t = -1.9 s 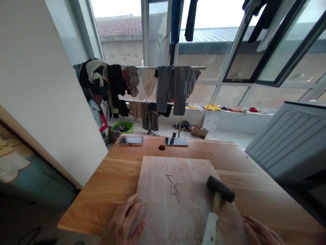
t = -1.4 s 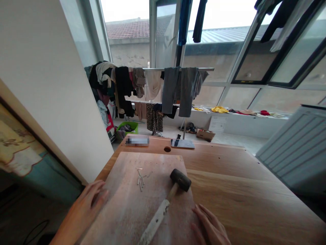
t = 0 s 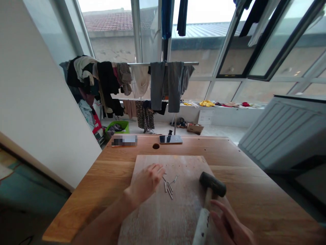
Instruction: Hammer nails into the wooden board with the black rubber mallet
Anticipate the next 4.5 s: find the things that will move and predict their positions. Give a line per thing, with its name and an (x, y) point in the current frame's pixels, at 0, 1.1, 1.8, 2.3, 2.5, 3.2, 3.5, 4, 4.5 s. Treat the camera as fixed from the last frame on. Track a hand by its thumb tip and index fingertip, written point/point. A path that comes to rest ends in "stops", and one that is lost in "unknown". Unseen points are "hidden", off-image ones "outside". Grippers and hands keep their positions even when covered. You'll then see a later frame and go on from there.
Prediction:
black rubber mallet: (209, 195) (212, 189) (212, 189) (213, 188) (211, 187) (209, 169) (207, 170) (206, 170) (213, 186)
metal nail: (164, 174) (195, 163) (197, 162) (196, 162) (195, 162) (194, 163) stops
left hand: (157, 178)/(165, 174) (192, 165)/(196, 166) (194, 166)/(199, 163) (196, 167)/(197, 162) (195, 167)/(196, 162) (195, 167)/(196, 160) (195, 167)/(197, 160) (195, 168)/(197, 160) (185, 175)/(185, 165)

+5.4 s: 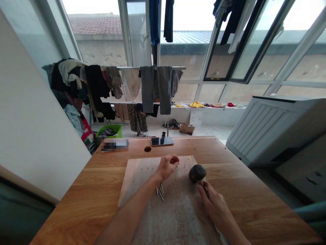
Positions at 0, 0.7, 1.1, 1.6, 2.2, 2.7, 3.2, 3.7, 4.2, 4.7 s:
black rubber mallet: (203, 185) (202, 184) (190, 171) (187, 172) (197, 186) (198, 186) (197, 186) (197, 186) (186, 171) (180, 170)
left hand: (178, 164)/(179, 163) (178, 167)/(180, 162) (177, 167)/(180, 162) (176, 168)/(181, 160) (158, 185)/(160, 180) (165, 170)/(167, 171) (168, 166)/(172, 168) (170, 167)/(172, 162) stops
right hand: (200, 186)/(196, 185) (200, 188)/(197, 185) (188, 175)/(185, 172) (185, 175)/(183, 171) (195, 190)/(193, 185) (196, 190)/(193, 185) (196, 190)/(193, 186) (195, 189)/(192, 185) (183, 174)/(181, 172) (178, 173)/(176, 171)

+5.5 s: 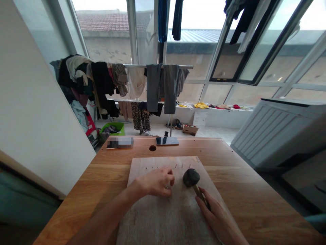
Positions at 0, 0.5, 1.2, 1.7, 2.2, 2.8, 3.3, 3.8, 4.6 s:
black rubber mallet: (197, 190) (198, 191) (198, 191) (192, 179) (179, 172) (191, 191) (192, 192) (191, 191) (174, 170)
metal nail: (167, 188) (170, 187) (170, 165) stops
metal nail: hidden hidden hidden hidden hidden (170, 192) (166, 166) (163, 165) (163, 165)
left hand: (169, 192)/(172, 188) (170, 188)/(172, 188) (169, 166)/(172, 165) (169, 167)/(172, 160) (167, 168)/(171, 156) (169, 195)/(169, 188) (165, 173)/(169, 169) (163, 167)/(165, 166) (163, 167)/(165, 161)
right hand: (197, 197)/(194, 190) (199, 198)/(197, 190) (198, 197)/(194, 190) (190, 183)/(188, 180) (177, 175)/(175, 171) (190, 196)/(187, 192) (191, 198)/(187, 193) (191, 197)/(187, 193) (172, 173)/(169, 168)

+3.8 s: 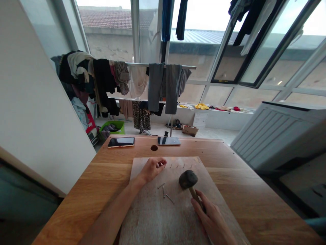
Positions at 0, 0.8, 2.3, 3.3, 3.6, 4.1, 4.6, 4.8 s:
black rubber mallet: (193, 192) (176, 170) (186, 189) (186, 189) (186, 188) (180, 178) (166, 172) (167, 172)
metal nail: (161, 186) (161, 186) (158, 168) (159, 165) (161, 165) (160, 164) (158, 167) (158, 168)
left hand: (164, 166)/(166, 165) (165, 166)/(167, 161) (154, 172)/(157, 174) (154, 167)/(159, 168) (159, 168)/(162, 164) (159, 167)/(161, 162) (157, 168)/(159, 166) (157, 168)/(161, 165)
right hand: (193, 197)/(188, 194) (174, 173)/(172, 168) (187, 194)/(182, 187) (186, 195)/(183, 187) (187, 194)/(182, 188) (178, 182)/(176, 178) (165, 176)/(163, 172) (167, 177)/(163, 172)

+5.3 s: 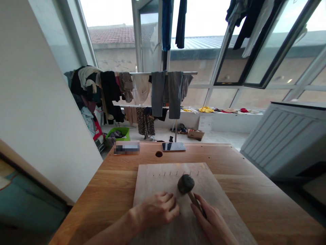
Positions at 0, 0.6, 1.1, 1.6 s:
black rubber mallet: (192, 197) (191, 196) (191, 196) (174, 179)
metal nail: (164, 187) (159, 172) stops
left hand: (173, 209)/(178, 209) (160, 175)/(163, 174) (160, 173)/(160, 173) (159, 174)/(161, 171)
right hand: (191, 204)/(187, 197) (191, 203)/(188, 196) (191, 203)/(188, 197) (172, 183)/(170, 179)

